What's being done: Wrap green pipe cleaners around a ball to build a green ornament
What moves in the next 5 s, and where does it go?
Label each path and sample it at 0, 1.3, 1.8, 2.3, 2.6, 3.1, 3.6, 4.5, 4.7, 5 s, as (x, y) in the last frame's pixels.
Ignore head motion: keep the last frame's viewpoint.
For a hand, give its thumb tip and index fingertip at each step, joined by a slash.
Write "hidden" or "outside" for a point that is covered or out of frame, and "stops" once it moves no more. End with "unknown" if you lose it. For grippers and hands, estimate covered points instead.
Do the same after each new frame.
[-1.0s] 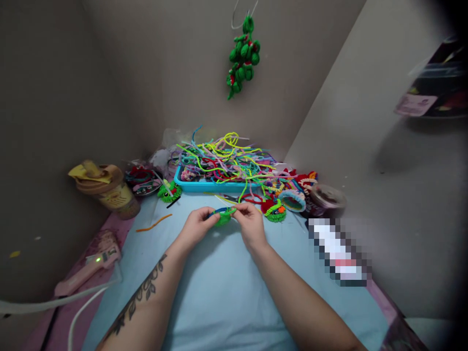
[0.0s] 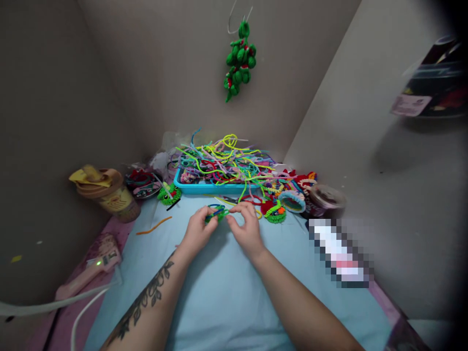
green woven ornament with blue ring: (218, 214) (221, 215) (224, 217) (223, 217) (224, 218) (226, 220) (227, 218) (226, 228) (224, 224) (224, 221)
left hand: (216, 218)/(218, 218) (223, 220)/(222, 223) (221, 219)/(222, 221) (222, 220)/(222, 221) (221, 216)/(219, 219) (218, 214)/(218, 214) (219, 219)/(220, 215) (226, 222)/(224, 226) (223, 218)/(221, 222) (220, 217)/(219, 220)

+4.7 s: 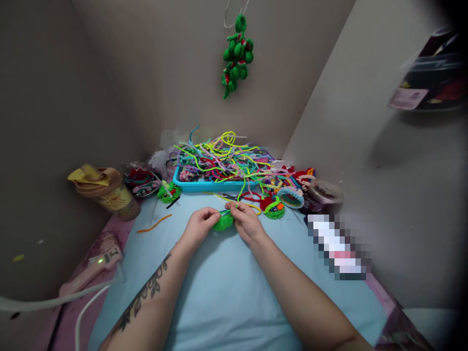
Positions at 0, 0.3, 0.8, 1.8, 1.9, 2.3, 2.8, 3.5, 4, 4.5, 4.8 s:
left hand: (222, 215)/(220, 218) (219, 213)/(219, 217) (220, 214)/(220, 215) (220, 214)/(220, 203) (220, 214)/(220, 203) (220, 216)/(222, 206) (221, 217)/(223, 208) (221, 215)/(223, 206) (220, 214)/(218, 200) (223, 225)/(217, 221) (220, 217)/(216, 214)
right hand: (231, 208)/(232, 208) (230, 208)/(232, 211) (231, 208)/(234, 210) (226, 211)/(228, 212) (226, 212)/(228, 213) (225, 214)/(228, 217) (225, 213)/(227, 217) (223, 212)/(228, 220) (224, 213)/(230, 220) (233, 206)/(229, 210) (230, 210)/(230, 208)

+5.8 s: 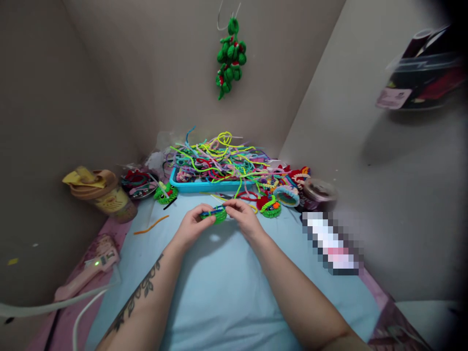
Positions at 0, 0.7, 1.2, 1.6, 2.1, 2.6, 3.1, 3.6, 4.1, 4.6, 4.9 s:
left hand: (216, 218)/(214, 217) (218, 219)/(219, 220) (213, 216)/(213, 218) (213, 216)/(213, 217) (214, 216)/(215, 217) (216, 216)/(215, 215) (215, 218)/(215, 212) (217, 219)/(216, 204) (214, 217)/(214, 216) (206, 209)/(210, 209) (208, 209)/(207, 196)
right hand: (226, 208)/(225, 205) (222, 216)/(221, 219) (224, 217)/(219, 216) (224, 218)/(216, 216) (223, 218)/(216, 218) (224, 216)/(218, 214) (217, 220)/(213, 215) (219, 216)/(219, 213) (226, 209)/(223, 212) (229, 210)/(223, 207) (223, 214)/(225, 213)

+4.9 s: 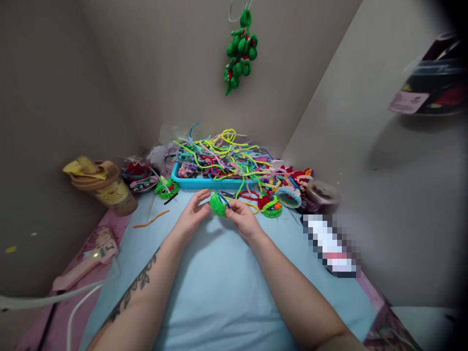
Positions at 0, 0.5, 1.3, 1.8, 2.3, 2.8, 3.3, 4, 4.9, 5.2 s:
green woven ornament with blue ring: (219, 204) (209, 212) (186, 195) (190, 193) (189, 196) (194, 199) (202, 202) (213, 210) (224, 211) (222, 213)
long green pipe cleaner: hidden hidden hidden hidden (254, 174) (283, 132) (329, 150) (264, 220) (274, 224) (271, 233)
left hand: (210, 205)/(209, 192) (207, 203)/(209, 196) (177, 189)/(190, 187) (180, 189)/(192, 185) (181, 191)/(190, 187) (187, 194)/(194, 191) (207, 207)/(200, 189) (223, 222)/(212, 199) (219, 216)/(221, 216) (220, 219)/(222, 218)
right hand: (225, 211)/(227, 210) (219, 220)/(216, 210) (267, 191)/(263, 195) (248, 195)/(247, 190) (267, 180)/(263, 179) (327, 112)/(327, 120) (332, 113)/(330, 111) (225, 210)/(227, 212) (239, 208)/(237, 209) (235, 213)/(232, 216)

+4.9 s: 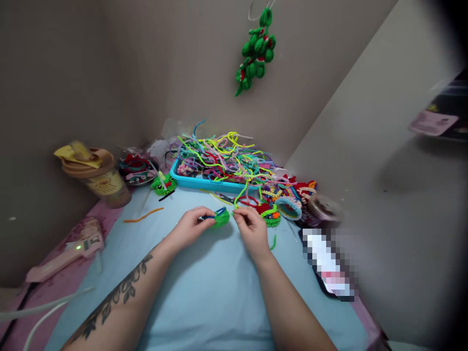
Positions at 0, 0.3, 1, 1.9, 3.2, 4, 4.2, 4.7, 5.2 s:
long green pipe cleaner: (272, 237) (268, 246) stops
right hand: (237, 215)/(235, 215) (232, 219)/(229, 222) (229, 221)/(225, 224) (228, 223)/(224, 227) (227, 224)/(223, 227) (219, 225)/(225, 229) (222, 225)/(224, 229) (224, 225)/(224, 229) (226, 223)/(225, 224)

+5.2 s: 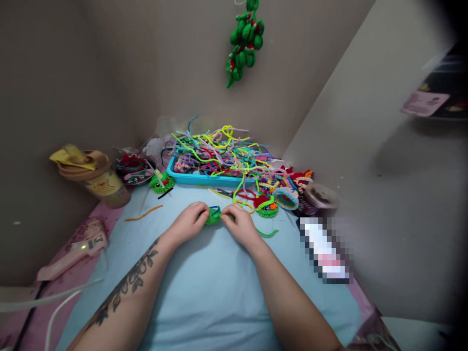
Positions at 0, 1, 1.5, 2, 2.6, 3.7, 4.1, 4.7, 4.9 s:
left hand: (210, 213)/(210, 218) (211, 215)/(211, 220) (210, 212)/(209, 217) (215, 221)/(213, 217) (213, 219)/(210, 218) (213, 221)/(214, 212) (210, 220)/(215, 220) (208, 217)/(213, 216) (211, 216)/(211, 215)

